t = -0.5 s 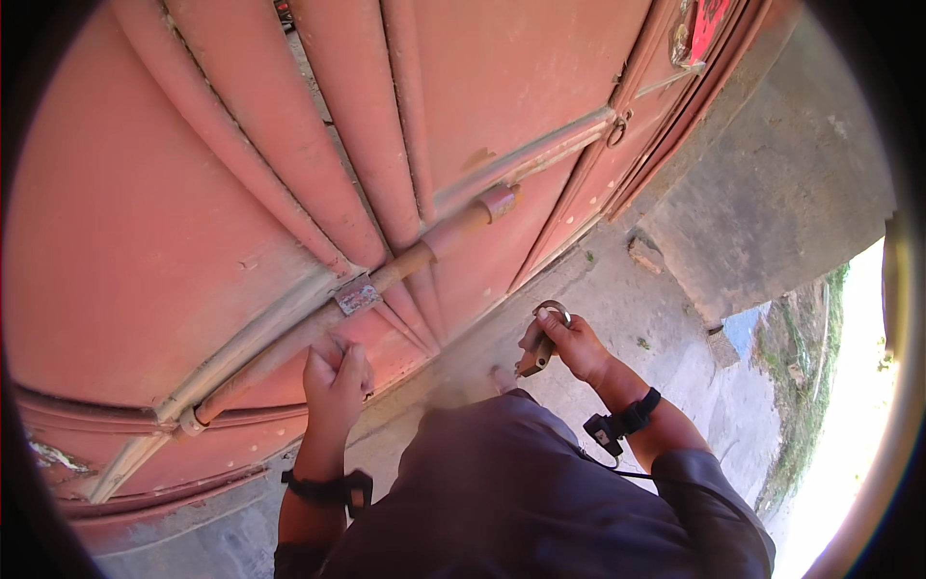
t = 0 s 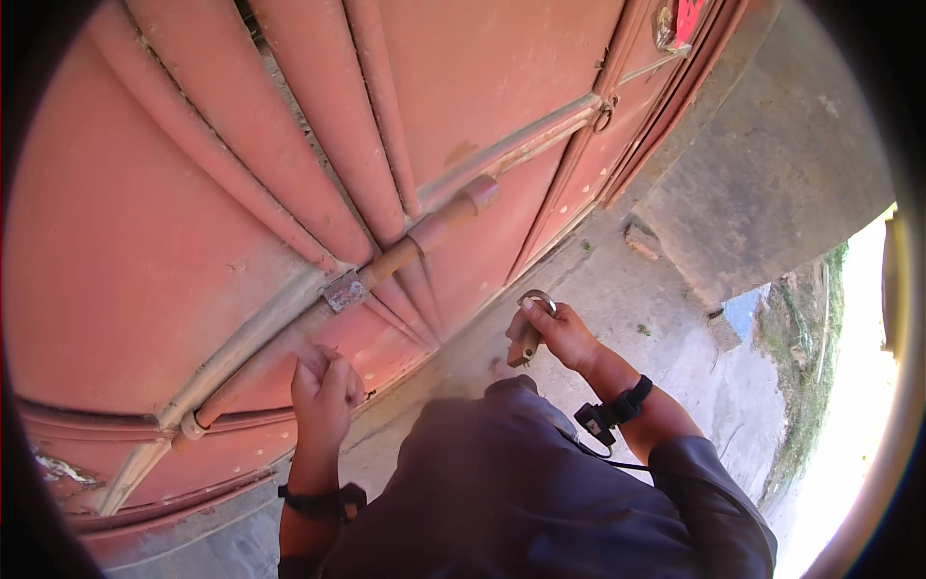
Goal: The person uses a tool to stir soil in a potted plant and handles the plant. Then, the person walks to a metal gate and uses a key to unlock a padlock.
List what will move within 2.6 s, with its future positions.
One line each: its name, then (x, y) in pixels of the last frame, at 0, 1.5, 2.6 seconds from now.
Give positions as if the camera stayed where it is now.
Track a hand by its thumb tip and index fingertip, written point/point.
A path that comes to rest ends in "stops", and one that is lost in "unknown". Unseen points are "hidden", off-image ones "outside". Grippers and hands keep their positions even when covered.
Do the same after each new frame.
brass padlock: (528, 331) (459, 318) (423, 335)
long metal gate bolt: (321, 310) (256, 371) (273, 372)
left hand: (339, 358)/(329, 360) (260, 410)/(259, 429) (273, 400)/(269, 419)
right hand: (528, 305)/(518, 328) (441, 287)/(442, 298) (391, 308)/(418, 299)

